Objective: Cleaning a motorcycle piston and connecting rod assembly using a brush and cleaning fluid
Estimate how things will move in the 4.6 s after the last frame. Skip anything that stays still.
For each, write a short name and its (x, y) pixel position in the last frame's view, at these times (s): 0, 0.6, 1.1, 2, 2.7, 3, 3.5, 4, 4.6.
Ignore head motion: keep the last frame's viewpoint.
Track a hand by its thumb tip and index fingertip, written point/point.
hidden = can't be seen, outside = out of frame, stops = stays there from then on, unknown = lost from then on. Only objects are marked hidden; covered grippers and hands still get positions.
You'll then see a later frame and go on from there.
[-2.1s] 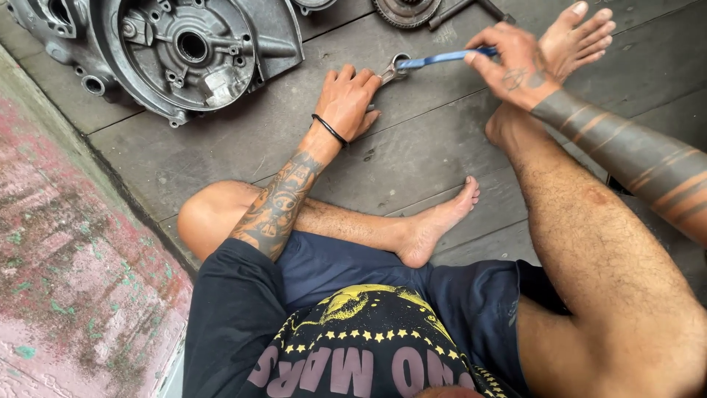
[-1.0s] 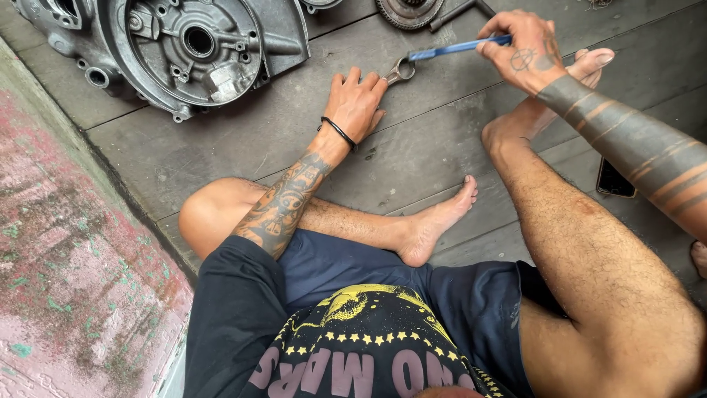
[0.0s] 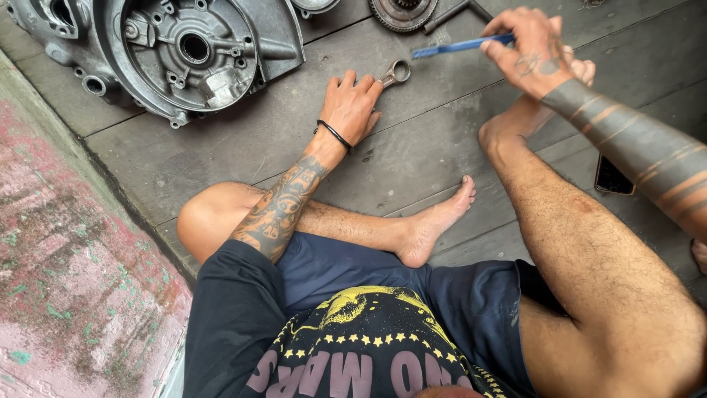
blue-handled wire brush: (463, 45) (451, 43) (451, 57) (454, 59) (453, 63) (449, 63) (449, 56) (460, 46) (428, 70)
right hand: (486, 44)/(490, 38) (474, 47)/(474, 40) (477, 54)/(479, 47) (476, 57)/(480, 53) (475, 63)/(477, 60) (472, 65)/(474, 60) (475, 52)/(476, 47) (479, 50)/(480, 40) (455, 75)/(454, 65)

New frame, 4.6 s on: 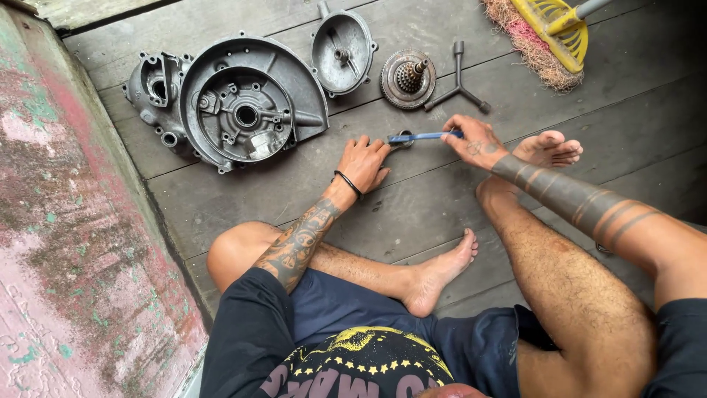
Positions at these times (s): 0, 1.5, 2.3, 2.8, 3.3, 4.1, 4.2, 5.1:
blue-handled wire brush: (425, 136) (429, 131) (429, 135) (425, 140) (439, 129) (445, 126) (443, 123) (429, 130)
right hand: (448, 140)/(447, 133) (451, 130)/(451, 123) (450, 133)/(449, 126) (444, 140)/(443, 133) (456, 131)/(457, 124) (459, 127)/(463, 125) (462, 119)/(465, 115) (446, 126)/(448, 120)

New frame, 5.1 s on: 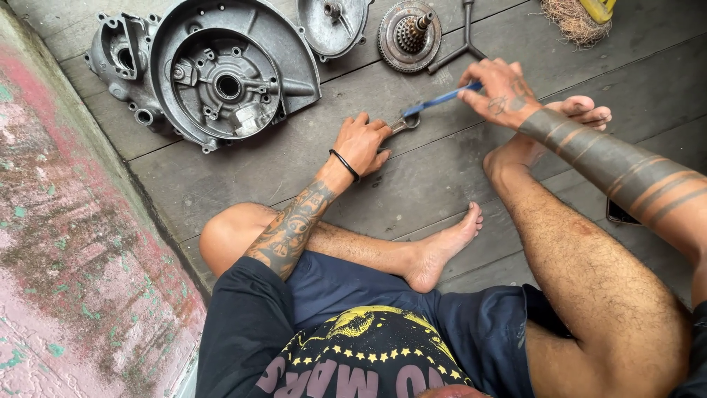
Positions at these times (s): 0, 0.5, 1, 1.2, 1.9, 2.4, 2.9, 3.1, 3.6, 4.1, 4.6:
blue-handled wire brush: (442, 98) (454, 82) (448, 94) (448, 93) (440, 103) (457, 82) (442, 105) (456, 90) (451, 97) (450, 100) (455, 81)
right hand: (461, 94)/(465, 87) (471, 81)/(475, 77) (469, 86)/(473, 82) (464, 92)/(468, 89) (459, 99)/(462, 94) (474, 80)/(478, 75) (463, 95)/(467, 90) (472, 89)/(476, 82) (474, 90)/(477, 85) (465, 96)/(469, 91) (471, 79)/(477, 75)

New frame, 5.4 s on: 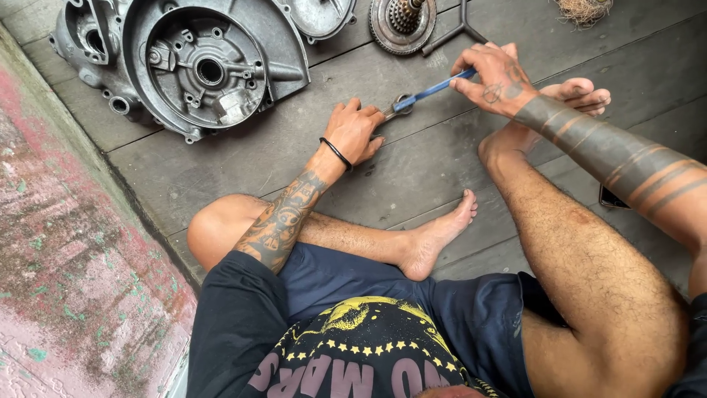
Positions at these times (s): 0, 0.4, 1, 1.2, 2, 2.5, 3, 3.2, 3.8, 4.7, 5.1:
blue-handled wire brush: (435, 88) (441, 86) (433, 91) (453, 71) (455, 75) (506, 104) (575, 370) outside (671, 386) (436, 129) (438, 122)
piston and connecting rod assembly: (386, 115) (386, 116) (385, 116) (386, 115) (385, 114) (387, 118) (399, 127) (401, 131) (396, 149) (394, 111) (390, 115)
left hand: (377, 139)/(380, 118) (378, 139)/(380, 119) (378, 138)/(380, 118) (378, 139)/(381, 118) (377, 137)/(379, 117) (376, 141)/(382, 112) (387, 154)/(389, 101) (379, 160)/(381, 109) (379, 181)/(362, 130) (391, 133)/(380, 104) (392, 134)/(395, 106)
right hand: (454, 84)/(458, 77) (461, 79)/(465, 74) (453, 79)/(458, 75) (470, 72)/(475, 65) (475, 69)/(480, 63) (522, 96)/(533, 84) outside outside outside (449, 141)/(450, 144) (454, 131)/(457, 136)

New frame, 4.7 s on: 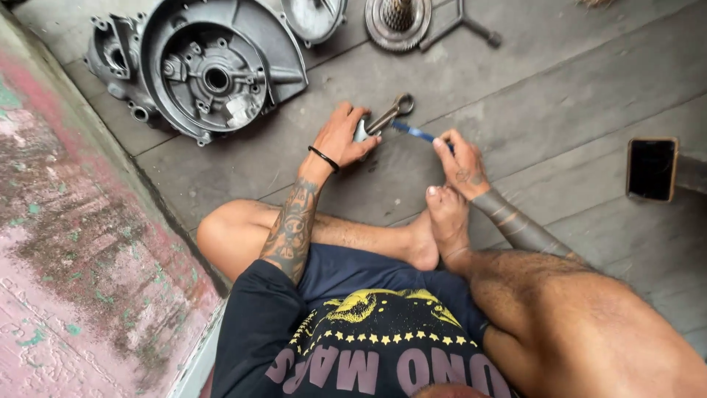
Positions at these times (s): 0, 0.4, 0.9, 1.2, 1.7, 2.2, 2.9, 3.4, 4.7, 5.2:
blue-handled wire brush: (423, 135) (422, 128) (439, 122) (436, 115) (441, 114) (436, 131) (436, 128) (437, 142) (441, 133) (417, 120)
left hand: (377, 143)/(366, 116) (376, 144)/(377, 118) (377, 142)/(376, 119) (377, 142)/(377, 121) (376, 141)/(377, 119) (384, 148)/(386, 123) (381, 142)/(389, 119) stops
right hand: (436, 146)/(439, 148) (438, 135)/(443, 140) (457, 124)/(462, 127) (449, 126)/(454, 128) (453, 125)/(458, 126) (453, 137)/(457, 138) (451, 141)/(445, 135) (457, 147)/(447, 139) (460, 149)/(448, 133) (443, 136)/(430, 114)

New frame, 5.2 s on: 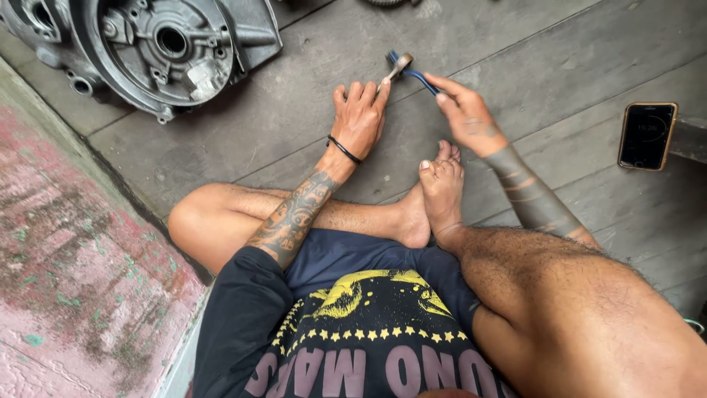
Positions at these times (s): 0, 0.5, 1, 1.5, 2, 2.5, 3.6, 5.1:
blue-handled wire brush: (421, 78) (463, 95) (491, 66) (541, 57) (489, 60) (461, 56) (426, 63) (543, 75)
piston and connecting rod assembly: (387, 81) (383, 76) (383, 82) (383, 80) (380, 85) (383, 79) (380, 66) (352, 64)
left hand: (380, 105)/(384, 77) (379, 101)/(384, 68) (379, 103)/(382, 71) (353, 85)/(343, 55) (362, 97)/(344, 67) (370, 116)/(354, 71) (355, 101)/(356, 58) (355, 103)/(317, 51)
right hand: (450, 96)/(436, 71) (484, 116)/(472, 98) (506, 90)/(496, 73) (546, 58)/(519, 88) (509, 54)/(483, 81) (472, 75)/(458, 78) (447, 84)/(435, 58) (548, 111)/(549, 79)

